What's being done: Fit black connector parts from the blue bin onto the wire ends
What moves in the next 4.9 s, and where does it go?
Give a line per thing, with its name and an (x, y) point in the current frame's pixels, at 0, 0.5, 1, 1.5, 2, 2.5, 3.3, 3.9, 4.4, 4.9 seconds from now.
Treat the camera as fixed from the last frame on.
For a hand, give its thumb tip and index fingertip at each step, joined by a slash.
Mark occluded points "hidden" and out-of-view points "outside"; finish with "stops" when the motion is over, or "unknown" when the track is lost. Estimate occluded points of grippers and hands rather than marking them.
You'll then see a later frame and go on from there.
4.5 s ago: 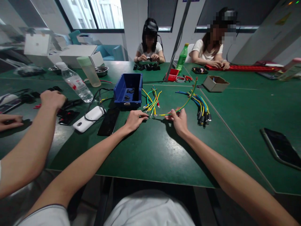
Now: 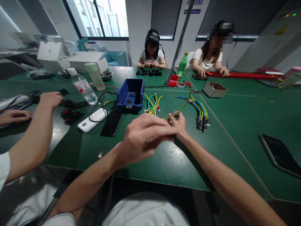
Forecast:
left hand: (163, 128)/(171, 124) (149, 121)/(150, 120) (149, 122)/(150, 120) (150, 122)/(149, 121) (150, 123)/(149, 122) (150, 123)/(148, 121) (151, 123)/(149, 122) stops

